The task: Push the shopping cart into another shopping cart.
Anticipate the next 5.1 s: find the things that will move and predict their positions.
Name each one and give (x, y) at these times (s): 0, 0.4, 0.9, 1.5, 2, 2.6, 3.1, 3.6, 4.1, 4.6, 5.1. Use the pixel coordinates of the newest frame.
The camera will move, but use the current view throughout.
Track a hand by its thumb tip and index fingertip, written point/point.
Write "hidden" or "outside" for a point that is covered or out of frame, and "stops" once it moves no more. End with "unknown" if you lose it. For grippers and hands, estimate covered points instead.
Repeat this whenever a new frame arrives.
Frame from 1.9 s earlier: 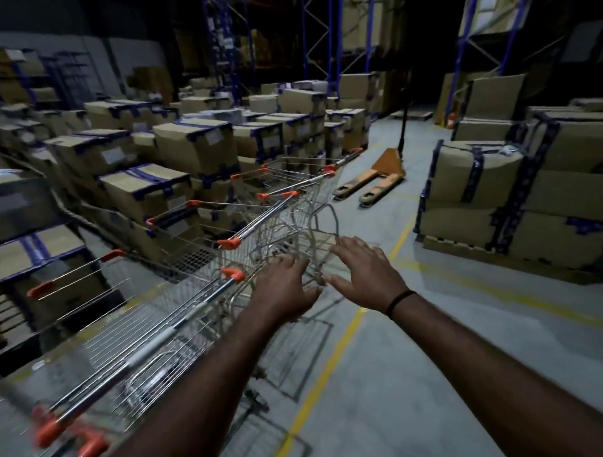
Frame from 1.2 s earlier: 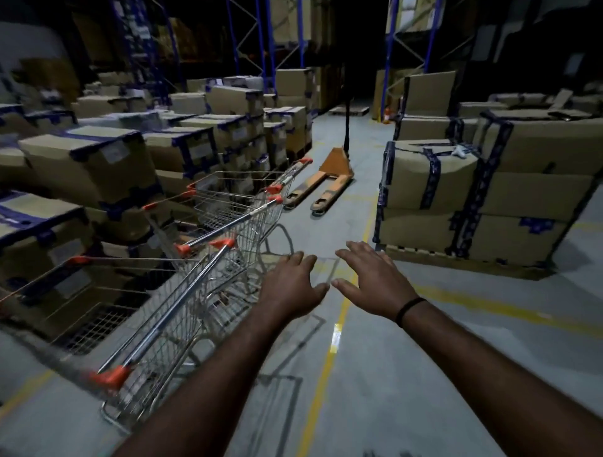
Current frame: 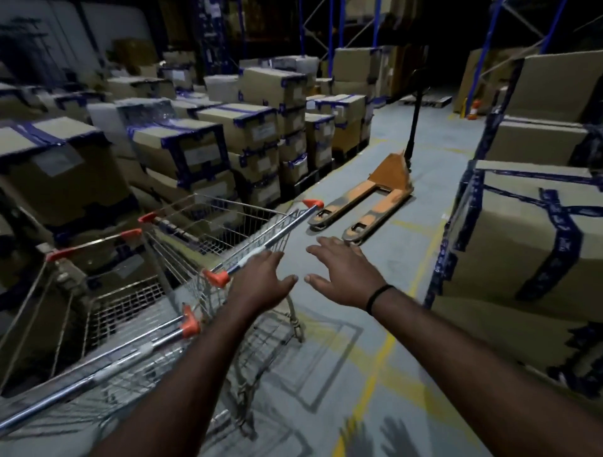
metal shopping cart with orange trim: (224, 240) (229, 244) (216, 259) (236, 265) (250, 283) (275, 296) (282, 295) (283, 295) (281, 294) (283, 292) (291, 285)
left hand: (297, 275)/(280, 249) (270, 252)/(254, 251) (259, 260)/(244, 259) (310, 272)/(294, 273) (357, 304)/(333, 306) (430, 305)/(391, 331) (454, 310)/(403, 336) (449, 324)/(397, 347) (450, 321)/(397, 346) (447, 320)/(392, 344) (379, 291)/(344, 313)
right hand: (307, 274)/(309, 244) (301, 231)/(297, 214) (301, 225)/(303, 221) (338, 230)/(338, 226) (378, 252)/(378, 246) (428, 258)/(429, 255) (445, 268)/(449, 266) (450, 275)/(457, 274) (449, 273)/(446, 276) (451, 277)/(438, 279) (382, 287)/(384, 286)

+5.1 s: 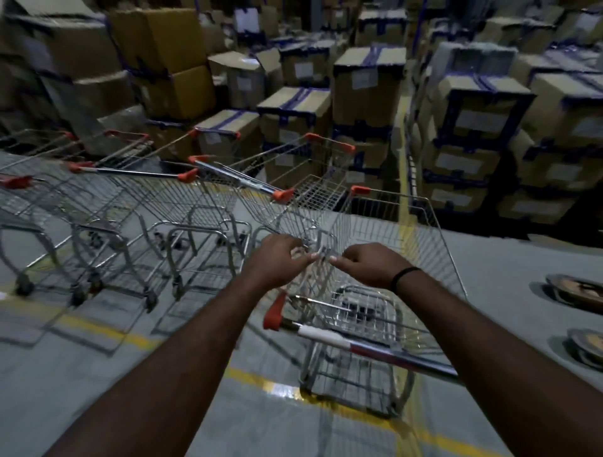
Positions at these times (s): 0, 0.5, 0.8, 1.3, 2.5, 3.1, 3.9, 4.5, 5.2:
metal shopping cart with orange trim: (292, 188) (292, 188) (292, 188) (287, 181) (303, 188) (296, 192) (286, 210) (266, 223) (255, 233)
left hand: (319, 254)/(300, 247) (208, 193)/(203, 189) (191, 177)/(188, 174) (208, 163)/(206, 161) (201, 172)/(198, 150) (209, 177)/(210, 173) (185, 199)/(186, 206) (153, 229)/(146, 239) (124, 252)/(122, 254)
right hand: (327, 257)/(347, 272) (214, 191)/(231, 201) (194, 178)/(211, 183) (214, 171)/(222, 170) (246, 179)/(246, 177) (245, 187)/(262, 197) (237, 213)/(254, 229) (218, 242)/(236, 256) (184, 265)/(212, 283)

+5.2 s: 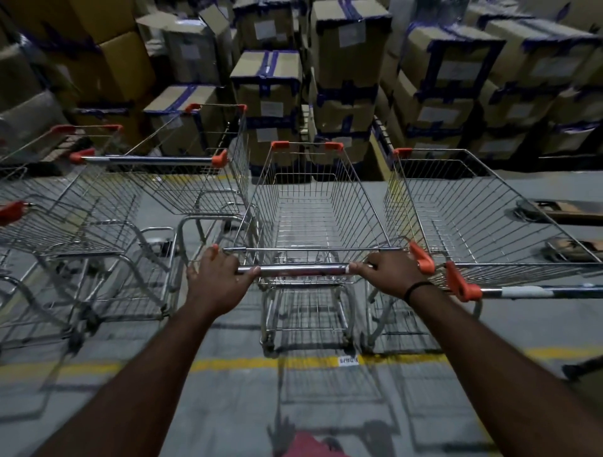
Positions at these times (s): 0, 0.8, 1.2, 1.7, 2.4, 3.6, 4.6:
metal shopping cart with orange trim: (306, 217) (306, 222) (309, 223) (321, 215) stops
metal shopping cart with orange trim: (188, 162) (188, 162) (188, 162) (188, 162) (188, 162) (181, 142) (171, 164)
left hand: (257, 266)/(238, 270) (251, 276)/(233, 279) (243, 257)/(231, 258) (196, 231)/(192, 234) (150, 179)/(140, 177) (133, 157)/(124, 167) (125, 193)/(113, 203)
right hand: (348, 262)/(368, 274) (346, 271)/(365, 283) (332, 263)/(348, 275) (251, 237)/(272, 252) (154, 168)/(175, 181) (170, 160)/(184, 168) (167, 192)/(186, 201)

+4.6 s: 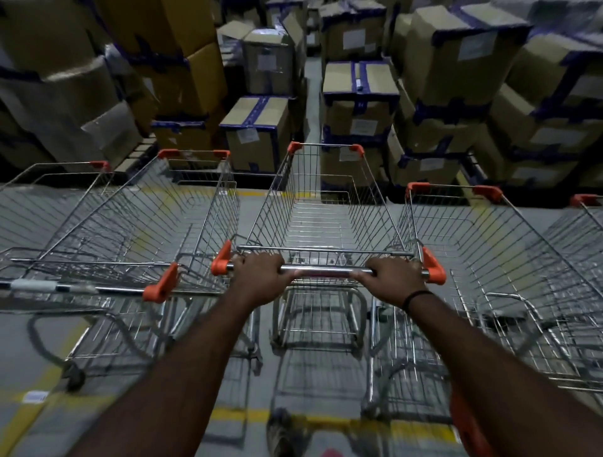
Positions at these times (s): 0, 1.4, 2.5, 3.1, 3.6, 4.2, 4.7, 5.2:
metal shopping cart with orange trim: (323, 215) (314, 252) (313, 278) (313, 279) (326, 271) stops
metal shopping cart with orange trim: (151, 231) (151, 231) (151, 231) (151, 231) (151, 231) (160, 233) (186, 228) (185, 227)
left hand: (300, 267)/(280, 275) (268, 345)/(245, 346) (249, 413)/(230, 407) (215, 429)/(210, 396) (140, 352)/(141, 330) (19, 301)/(20, 292) (21, 275)/(11, 295) (23, 283)/(14, 299)
right hand: (351, 267)/(367, 275) (334, 349)/(358, 360) (329, 420)/(359, 429) (321, 434)/(355, 444) (183, 362)/(225, 360) (60, 304)/(103, 299) (68, 286)/(104, 287) (62, 292)/(98, 296)

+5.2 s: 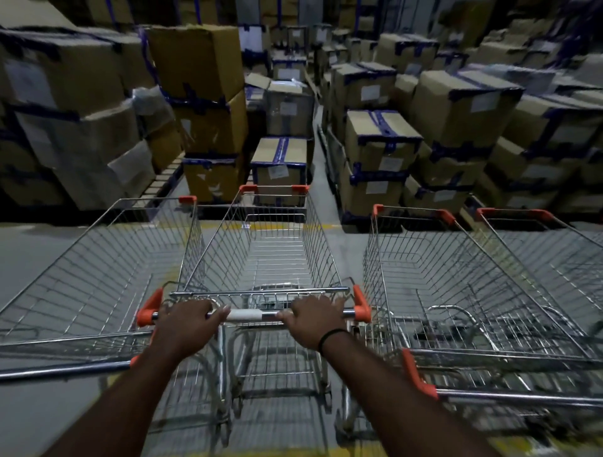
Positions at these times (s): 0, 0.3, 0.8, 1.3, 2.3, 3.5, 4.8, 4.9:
metal shopping cart with orange trim: (269, 256) (271, 265) (261, 258) (252, 253) (256, 256) (253, 283) (267, 299) (270, 300)
left hand: (228, 305)/(207, 324) (224, 327)/(212, 333) (196, 347)/(188, 303) (176, 337)/(174, 291) (113, 324)/(126, 291) (180, 385)/(169, 382) (179, 422)/(163, 422) (182, 424)/(167, 420)
right hand: (280, 310)/(295, 314) (285, 329)/(299, 328) (268, 314)/(285, 318) (255, 306)/(274, 318) (261, 307)/(281, 317) (264, 372)/(294, 380) (268, 417)/(299, 418) (269, 420)/(299, 425)

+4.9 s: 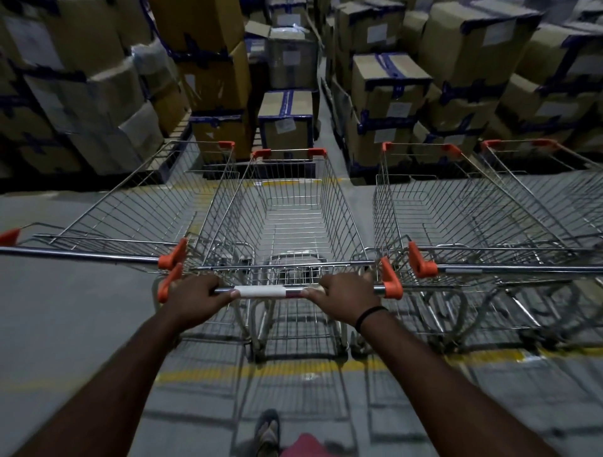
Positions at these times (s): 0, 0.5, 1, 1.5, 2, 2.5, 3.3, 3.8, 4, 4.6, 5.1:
metal shopping cart with orange trim: (155, 207) (155, 207) (155, 207) (155, 207) (155, 207) (155, 207) (151, 206) (154, 194) (153, 193) (126, 207) (106, 220)
left hand: (237, 290)/(223, 296) (241, 297)/(225, 303) (238, 307)/(220, 312) (239, 303)/(222, 306) (230, 295)/(220, 299) (124, 255)/(126, 252) (87, 240)/(82, 260) (77, 219)/(66, 236) (85, 216)/(71, 235) (49, 241)/(46, 258) (23, 265)/(23, 277)
right hand: (302, 286)/(325, 293) (307, 293)/(330, 297) (302, 302)/(324, 309) (314, 298)/(344, 293) (327, 289)/(348, 295) (205, 256)/(232, 246) (109, 250)/(122, 254) (85, 244)/(107, 237) (96, 237)/(128, 234) (77, 257)/(111, 258) (75, 283)/(98, 277)

